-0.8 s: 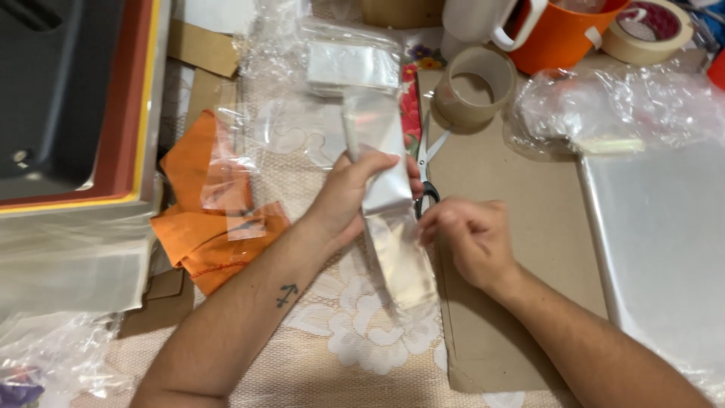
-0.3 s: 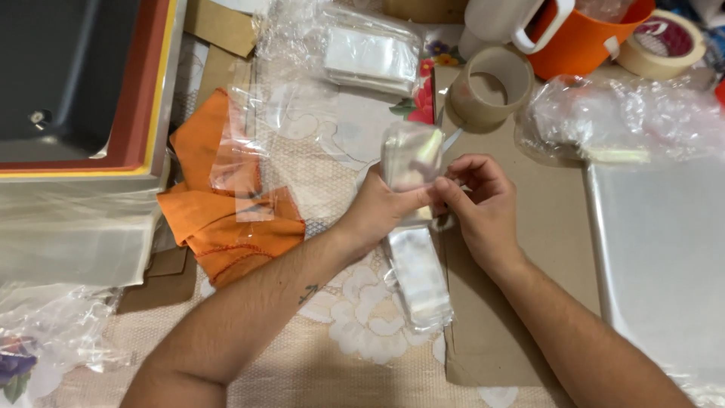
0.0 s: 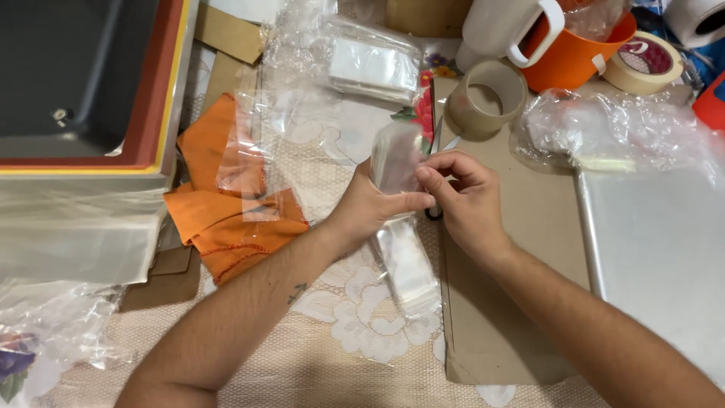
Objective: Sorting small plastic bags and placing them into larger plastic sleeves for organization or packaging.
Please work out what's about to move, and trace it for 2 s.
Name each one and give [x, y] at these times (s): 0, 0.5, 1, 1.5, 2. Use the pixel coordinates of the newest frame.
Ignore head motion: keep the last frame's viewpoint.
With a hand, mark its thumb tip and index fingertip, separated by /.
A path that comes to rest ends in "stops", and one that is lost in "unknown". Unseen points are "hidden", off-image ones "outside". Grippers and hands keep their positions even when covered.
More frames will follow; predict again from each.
bundle of small clear plastic bags: [399, 209] [375, 191] [387, 205] [381, 200] [388, 205]
left hand: [435, 208]/[425, 170] [388, 159]/[393, 144] [416, 196]/[409, 168] [391, 162]/[395, 155] [420, 193]/[408, 160]
right hand: [420, 168]/[423, 170] [439, 166]/[411, 202] [409, 167]/[414, 171] [448, 177]/[419, 231] [406, 165]/[412, 171]

